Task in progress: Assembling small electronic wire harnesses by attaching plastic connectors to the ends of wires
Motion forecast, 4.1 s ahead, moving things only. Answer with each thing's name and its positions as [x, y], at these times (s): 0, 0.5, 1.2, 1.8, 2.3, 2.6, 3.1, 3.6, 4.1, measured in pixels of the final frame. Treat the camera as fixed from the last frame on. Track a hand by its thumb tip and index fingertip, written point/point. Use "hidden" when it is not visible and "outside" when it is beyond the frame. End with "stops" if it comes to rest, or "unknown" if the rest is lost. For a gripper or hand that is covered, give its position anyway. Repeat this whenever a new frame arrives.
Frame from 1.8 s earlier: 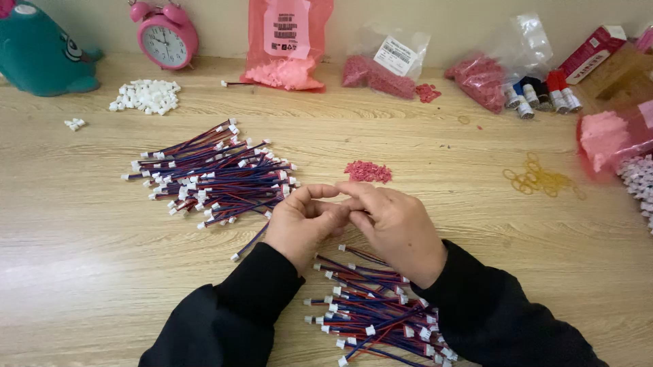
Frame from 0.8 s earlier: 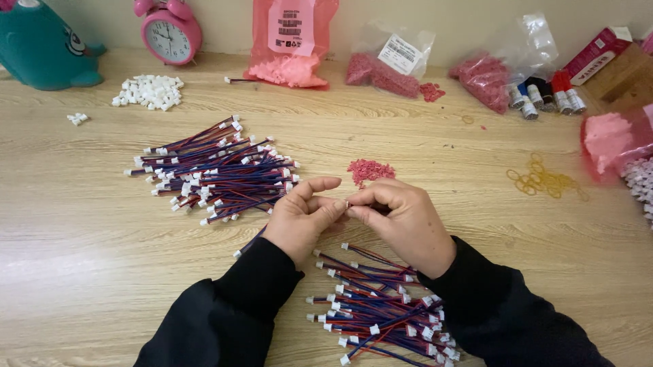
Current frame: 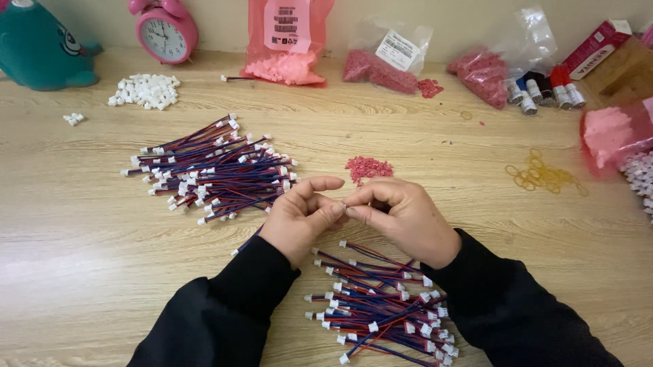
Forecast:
red and blue wire with white connectors: [350, 206] [351, 203] [250, 162] hidden hidden hidden hidden hidden hidden
red and blue wire with white connectors: [377, 256] [377, 256] [369, 255] [384, 222] [379, 229] [379, 231] [388, 222] [381, 209] [373, 197]
left hand: [344, 207]/[340, 184] [344, 202]/[340, 178] [217, 171]/[219, 159] [345, 223]/[348, 209] [338, 220]/[342, 210] [339, 214]/[343, 208] [348, 197]/[351, 197] [344, 191]/[344, 190] [336, 187]/[339, 185]
right hand: [348, 210]/[343, 206] [350, 209]/[343, 199] [360, 257]/[369, 248] [394, 192]/[391, 196] [359, 194]/[365, 193] [366, 193]/[368, 189] [380, 176]/[382, 174] [362, 191]/[358, 185] [352, 196]/[350, 189]

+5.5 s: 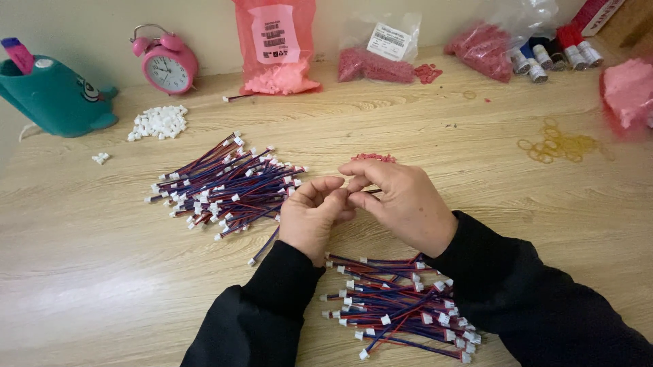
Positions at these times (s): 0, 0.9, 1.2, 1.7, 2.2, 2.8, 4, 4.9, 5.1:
left hand: [345, 191]/[342, 183] [340, 188]/[327, 177] [338, 189]/[328, 178] [335, 184]/[326, 178] [337, 187]/[332, 178] stops
right hand: [352, 197]/[341, 176] [350, 189]/[344, 192] [349, 193]/[344, 189] [354, 187]/[344, 184] [349, 187]/[338, 184] [351, 186]/[341, 185] [350, 187]/[352, 188] [349, 194]/[344, 184] [349, 194]/[346, 184]

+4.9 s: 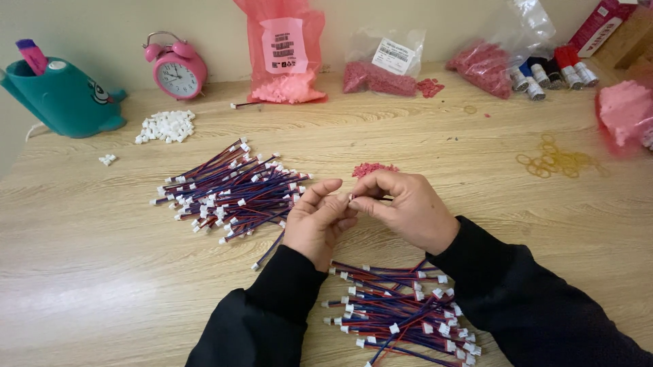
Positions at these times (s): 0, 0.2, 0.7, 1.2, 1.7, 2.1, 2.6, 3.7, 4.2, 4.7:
red and blue wire with white connectors: [377, 198] [378, 198] [378, 195] [375, 193] [376, 194] [377, 193] [325, 171] hidden hidden hidden
red and blue wire with white connectors: hidden hidden hidden hidden hidden hidden hidden [416, 258] [410, 237] [415, 243]
left hand: [343, 197]/[339, 185] [342, 197]/[339, 187] [346, 196]/[340, 184] [341, 194]/[337, 183] [344, 194]/[339, 182] [343, 196]/[339, 182] [291, 177]/[285, 163] [355, 259]/[355, 252] [385, 236]/[387, 208] [373, 225]/[373, 221]
right hand: [354, 203]/[350, 193] [354, 203]/[352, 193] [356, 198]/[355, 193] [357, 197]/[351, 190] [354, 193]/[350, 188] [355, 196]/[349, 186] [384, 209]/[376, 194] [413, 256]/[423, 254] [410, 235]/[415, 235] [424, 207]/[425, 208]

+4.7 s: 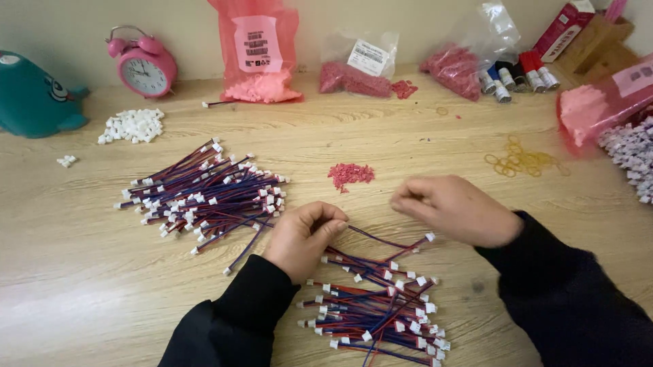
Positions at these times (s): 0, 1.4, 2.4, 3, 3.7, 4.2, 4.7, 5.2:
red and blue wire with white connectors: [386, 242] [359, 218] [353, 206] stops
left hand: [346, 225]/[346, 221] [332, 211]/[332, 203] [327, 209]/[324, 196] [327, 207]/[322, 193] stops
right hand: [394, 206]/[396, 207] [345, 203]/[341, 202] [336, 205]/[332, 198] [330, 208]/[327, 199] [329, 210]/[330, 205] [327, 213]/[330, 206] [328, 209]/[328, 202] [330, 206]/[328, 201]

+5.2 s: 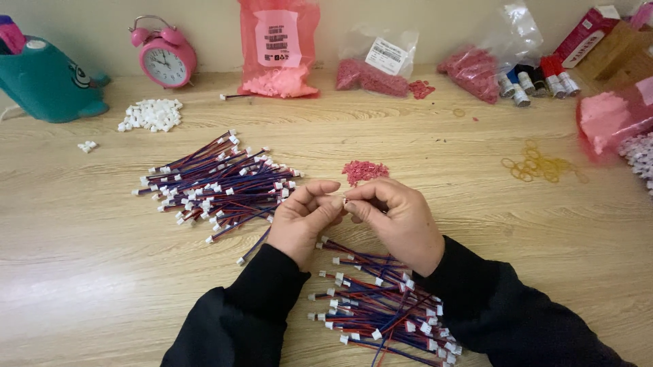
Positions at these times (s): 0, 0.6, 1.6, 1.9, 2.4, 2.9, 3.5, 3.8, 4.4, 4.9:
red and blue wire with white connectors: [367, 203] [371, 203] [371, 206] [371, 206] [371, 207] [362, 199] [312, 172] [229, 182] hidden hidden
red and blue wire with white connectors: hidden hidden hidden hidden hidden hidden hidden [361, 241] [389, 233] [402, 208]
left hand: [341, 201]/[336, 187] [343, 201]/[341, 186] [342, 202]/[334, 188] [339, 203]/[332, 187] [345, 203]/[339, 188] [326, 190]/[318, 171] [268, 173]/[259, 156] [182, 185]/[179, 168] [369, 247]/[364, 238] [366, 223]/[358, 189]
right hand: [348, 201]/[346, 195] [347, 198]/[345, 195] [346, 202]/[346, 198] [345, 205]/[344, 201] [351, 209]/[346, 199] [371, 203]/[363, 194] [394, 242]/[398, 231] [396, 233]/[407, 225] [403, 224]/[410, 225] [416, 201]/[413, 206]

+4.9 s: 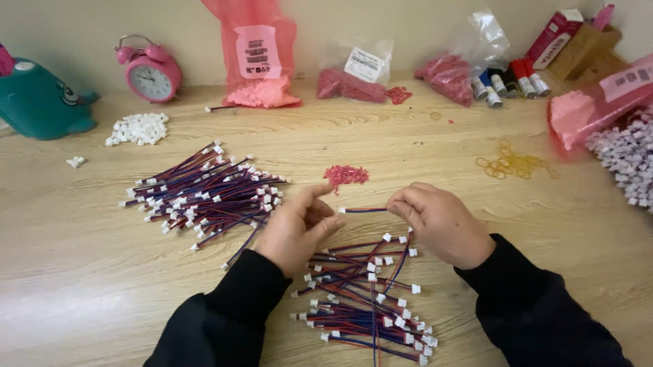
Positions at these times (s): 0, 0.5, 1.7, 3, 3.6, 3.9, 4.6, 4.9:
red and blue wire with white connectors: [379, 209] [363, 200] [360, 229] [345, 200] [352, 200] [346, 203] [345, 201] [252, 176]
left hand: [343, 225]/[335, 192] [319, 202]/[323, 204] [322, 210]/[326, 207] [312, 199]/[310, 191] [317, 201]/[314, 190] [319, 203]/[314, 190] [319, 200]/[318, 185] [216, 179]/[211, 167]
right hand: [389, 202]/[388, 206] [384, 197]/[377, 190] [335, 196]/[343, 193] [322, 205]/[320, 197] [325, 206]/[324, 194] [319, 208]/[317, 203] [324, 206]/[316, 199] [347, 258]/[342, 252]

